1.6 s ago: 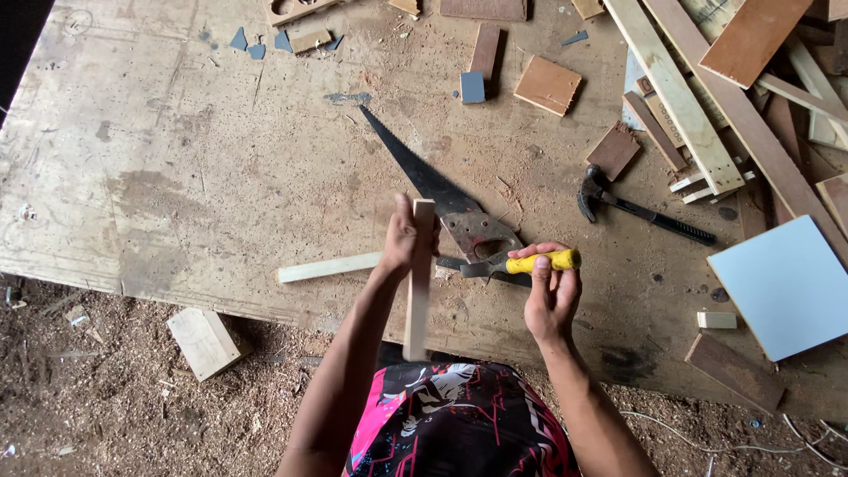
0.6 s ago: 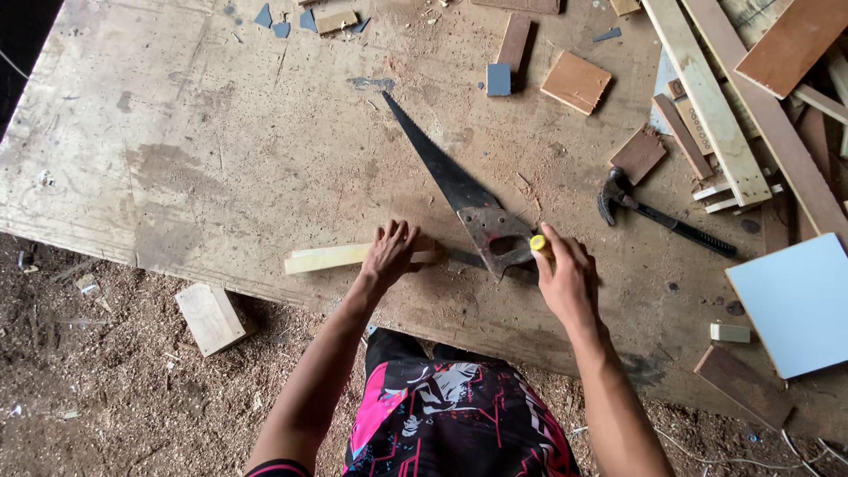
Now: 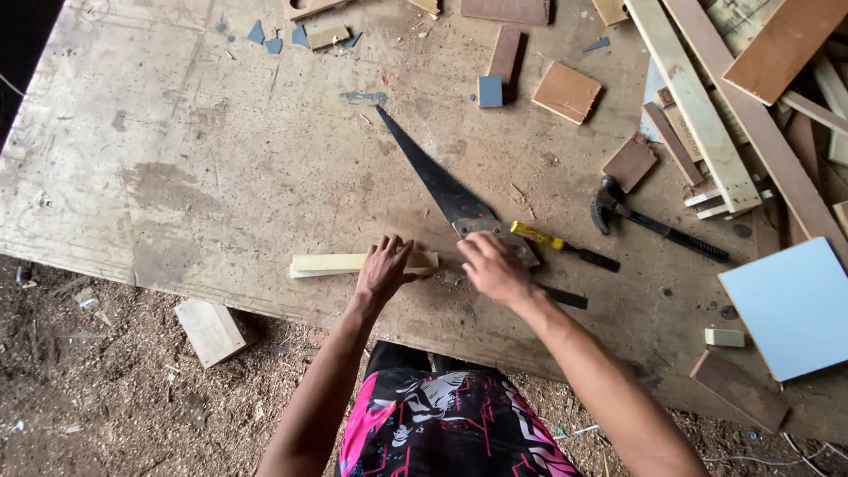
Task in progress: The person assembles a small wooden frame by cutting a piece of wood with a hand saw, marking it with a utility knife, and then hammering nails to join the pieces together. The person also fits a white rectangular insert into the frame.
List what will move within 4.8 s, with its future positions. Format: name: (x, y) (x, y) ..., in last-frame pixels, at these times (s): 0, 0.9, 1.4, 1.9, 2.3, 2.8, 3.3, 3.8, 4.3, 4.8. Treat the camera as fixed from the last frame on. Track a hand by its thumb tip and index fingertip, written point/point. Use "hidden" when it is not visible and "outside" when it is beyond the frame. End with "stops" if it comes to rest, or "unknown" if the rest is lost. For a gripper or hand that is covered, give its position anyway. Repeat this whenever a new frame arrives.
pale yellowish wooden strip: (362, 262) (390, 271) (453, 309) (521, 327) (558, 335) (588, 320) (579, 322) (578, 306) (570, 299) (564, 299)
pale wooden strip: (347, 273) (385, 278) (450, 313) (522, 334) (563, 344) (588, 326) (574, 329) (571, 312) (561, 305) (555, 303)
white rectangular panel: (791, 309) (791, 309) (791, 309) (791, 309) (791, 309) (791, 309) (791, 309) (765, 310) (807, 308) (740, 283)
yellow-handled chisel: (563, 245) (563, 245) (563, 245) (563, 245) (574, 233) (581, 223) stops
hand saw: (453, 196) (453, 196) (453, 196) (432, 178) (442, 151) stops
dark metal ruler: (546, 293) (546, 293) (546, 293) (526, 281) (532, 238) (518, 220) stops
left hand: (418, 276)/(409, 239) (392, 279)/(396, 265) (452, 320)/(465, 304) (488, 288)/(514, 260) (486, 229)/(509, 216) (559, 313)/(568, 283) (531, 300)/(568, 302) (552, 292)/(543, 269) (580, 299)/(541, 290) (571, 300)/(541, 288)
right hand: (463, 263)/(457, 241) (446, 272)/(441, 263) (503, 324)/(495, 321) (563, 364)/(576, 354) (590, 366)/(607, 340) (594, 340)/(609, 322) (720, 309)/(729, 300) (777, 315)/outside outside (814, 324)/(821, 310)

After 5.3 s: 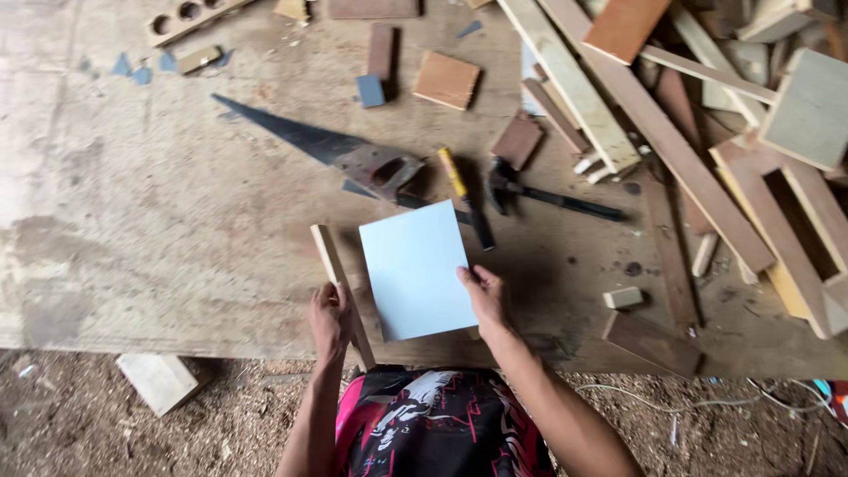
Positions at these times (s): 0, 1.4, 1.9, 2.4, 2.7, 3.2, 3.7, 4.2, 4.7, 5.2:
pale yellowish wooden strip: (344, 291) (428, 259) (397, 274) (395, 274) (396, 274) (417, 275) stops
pale wooden strip: (339, 297) (299, 281) (298, 283) (298, 283) (298, 282) (317, 272) stops
white rectangular panel: (417, 270) (351, 277) (350, 279) (348, 278) (350, 277) (368, 273) stops
left hand: (341, 281)/(344, 297) (300, 279)/(299, 272) (298, 280)/(298, 274) (299, 280)/(296, 272) (299, 279)/(297, 271) (318, 266)/(320, 269) (323, 265)/(323, 264) (322, 263)/(324, 261) (322, 261)/(324, 263) (322, 263)/(320, 269)
right hand: (460, 270)/(459, 275) (432, 281)/(444, 269) (394, 280)/(402, 280) (389, 278)/(400, 275) (392, 278)/(402, 276) (410, 280)/(423, 277) (419, 279)/(432, 276) (415, 279)/(427, 277) stops

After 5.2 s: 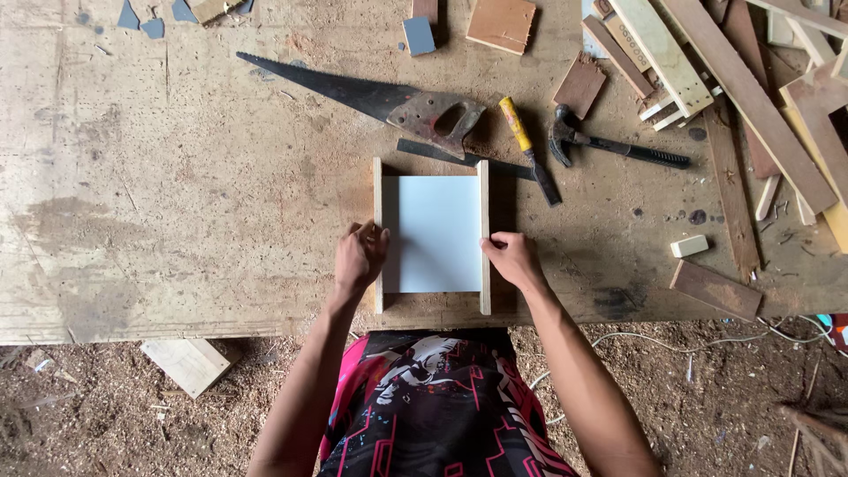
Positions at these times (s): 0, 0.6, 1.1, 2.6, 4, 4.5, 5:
pale yellowish wooden strip: (484, 237) (445, 260) (441, 260) (423, 282) (430, 270) (437, 270) (461, 254)
pale wooden strip: (378, 235) (346, 216) (343, 214) (364, 190) stops
white rectangular panel: (431, 235) (398, 240) (395, 240) (396, 241) (398, 228) (411, 228) (449, 227)
left hand: (384, 231)/(379, 238) (350, 220)/(345, 232) (349, 218)/(343, 219) (359, 208)/(343, 189) (403, 308)/(364, 265) (398, 315)/(362, 275) (412, 287)/(366, 238)
right hand: (483, 243)/(490, 242) (440, 266)/(447, 267) (442, 270)/(445, 269) (429, 272)/(431, 297) (471, 252)/(449, 222) (479, 261)/(474, 197) (520, 250)/(531, 192)

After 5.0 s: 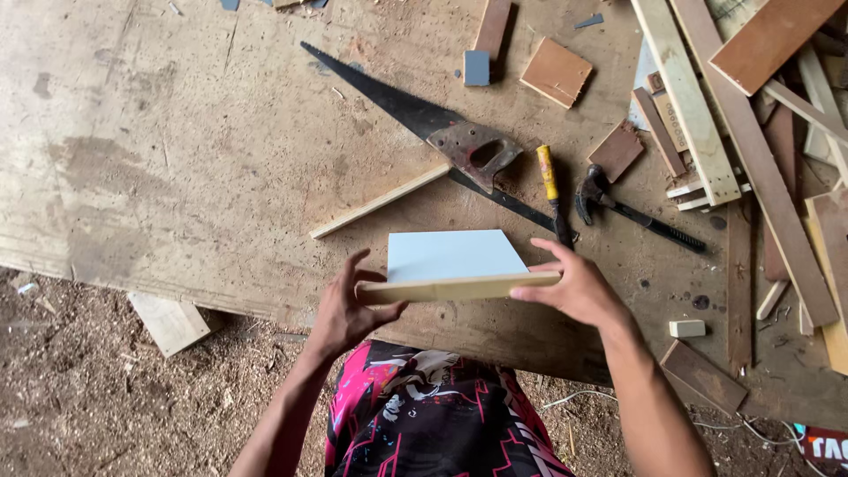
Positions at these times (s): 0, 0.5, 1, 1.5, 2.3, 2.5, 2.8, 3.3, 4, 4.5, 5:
pale yellowish wooden strip: (457, 286) (462, 210) (456, 201) (457, 204) (456, 203) (456, 200) (455, 207) (499, 227) (474, 227) (457, 226) (469, 228)
white rectangular panel: (452, 257) (456, 231) (453, 227) (453, 229) (449, 227) (448, 224) (452, 231) (497, 248) (488, 245) (474, 244) (485, 250)
left hand: (404, 307)/(370, 249) (400, 218)/(393, 217) (392, 206)/(400, 209) (392, 203)/(399, 208) (393, 197)/(396, 202) (392, 197)/(389, 195) (392, 198)/(394, 206) (437, 215)/(440, 224) (439, 222)/(414, 199) (432, 223)/(401, 204) (435, 223)/(434, 208)
right hand: (515, 296)/(537, 241) (533, 216)/(530, 212) (528, 210)/(525, 206) (528, 216)/(526, 210) (525, 221)/(526, 217) (524, 217)/(523, 218) (526, 225)/(525, 230) (581, 245)/(574, 244) (740, 314)/(738, 317) (763, 329)/(764, 323) (768, 323)/(777, 324)

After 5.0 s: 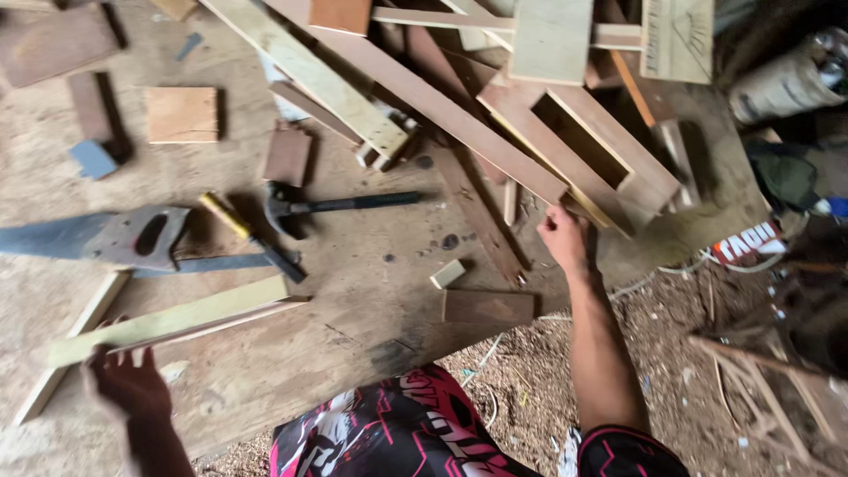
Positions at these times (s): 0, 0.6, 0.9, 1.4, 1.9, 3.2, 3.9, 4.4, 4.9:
pale yellowish wooden strip: (170, 319) (209, 301) (204, 304) (193, 308) (184, 315) (174, 320) (159, 331) (150, 330) (150, 335)
white rectangular panel: (212, 325) (239, 318) (227, 325) (232, 316) (208, 332) (195, 339) (171, 350) (163, 349) (159, 356)
left hand: (87, 352)/(107, 328) (129, 335)/(131, 329) (135, 330)/(144, 321) (139, 326)/(160, 323) (142, 329)/(159, 326) (112, 347)/(127, 318) (86, 366)/(94, 333) (72, 376)/(80, 330) (78, 376)/(65, 335)
right hand: (542, 221)/(548, 218) (319, 337)/(319, 329) (284, 335)/(282, 327) (299, 297)/(299, 293) (268, 297)/(261, 289) (258, 299)/(258, 293) (244, 312)/(242, 304) (249, 304)/(242, 294) (253, 304)/(249, 295)

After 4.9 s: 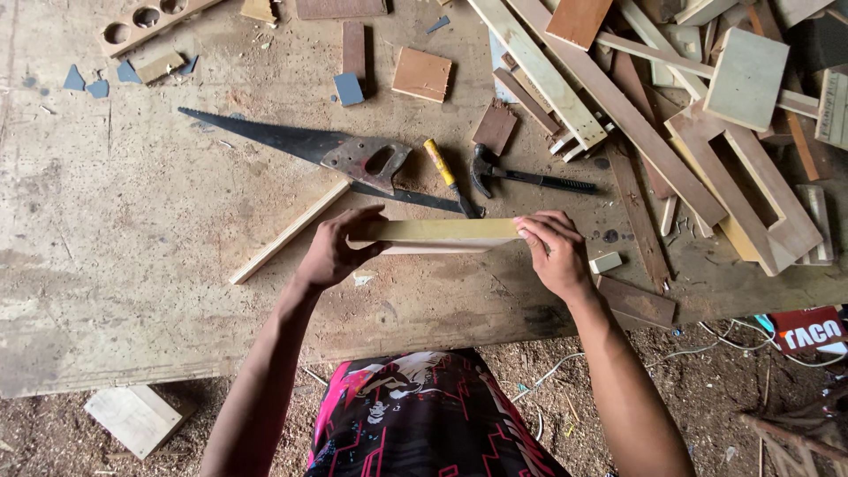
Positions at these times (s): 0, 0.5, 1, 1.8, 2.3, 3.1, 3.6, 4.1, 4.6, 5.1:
left hand: (385, 244)/(383, 209) (383, 243)/(385, 216) (382, 243)/(385, 217) (371, 251)/(367, 201) (371, 247)/(371, 212) (375, 240)/(385, 228) (382, 233)/(388, 228) (381, 234)/(374, 202) (384, 235)/(382, 217) (383, 235)/(384, 216)
right hand: (522, 228)/(519, 220) (534, 220)/(527, 216) (521, 218)/(517, 213) (391, 232)/(391, 228) (391, 230)/(391, 226) (391, 220)/(390, 214) (387, 212)/(386, 206) (390, 213)/(389, 207) (391, 215)/(389, 209) (385, 219)/(387, 213)

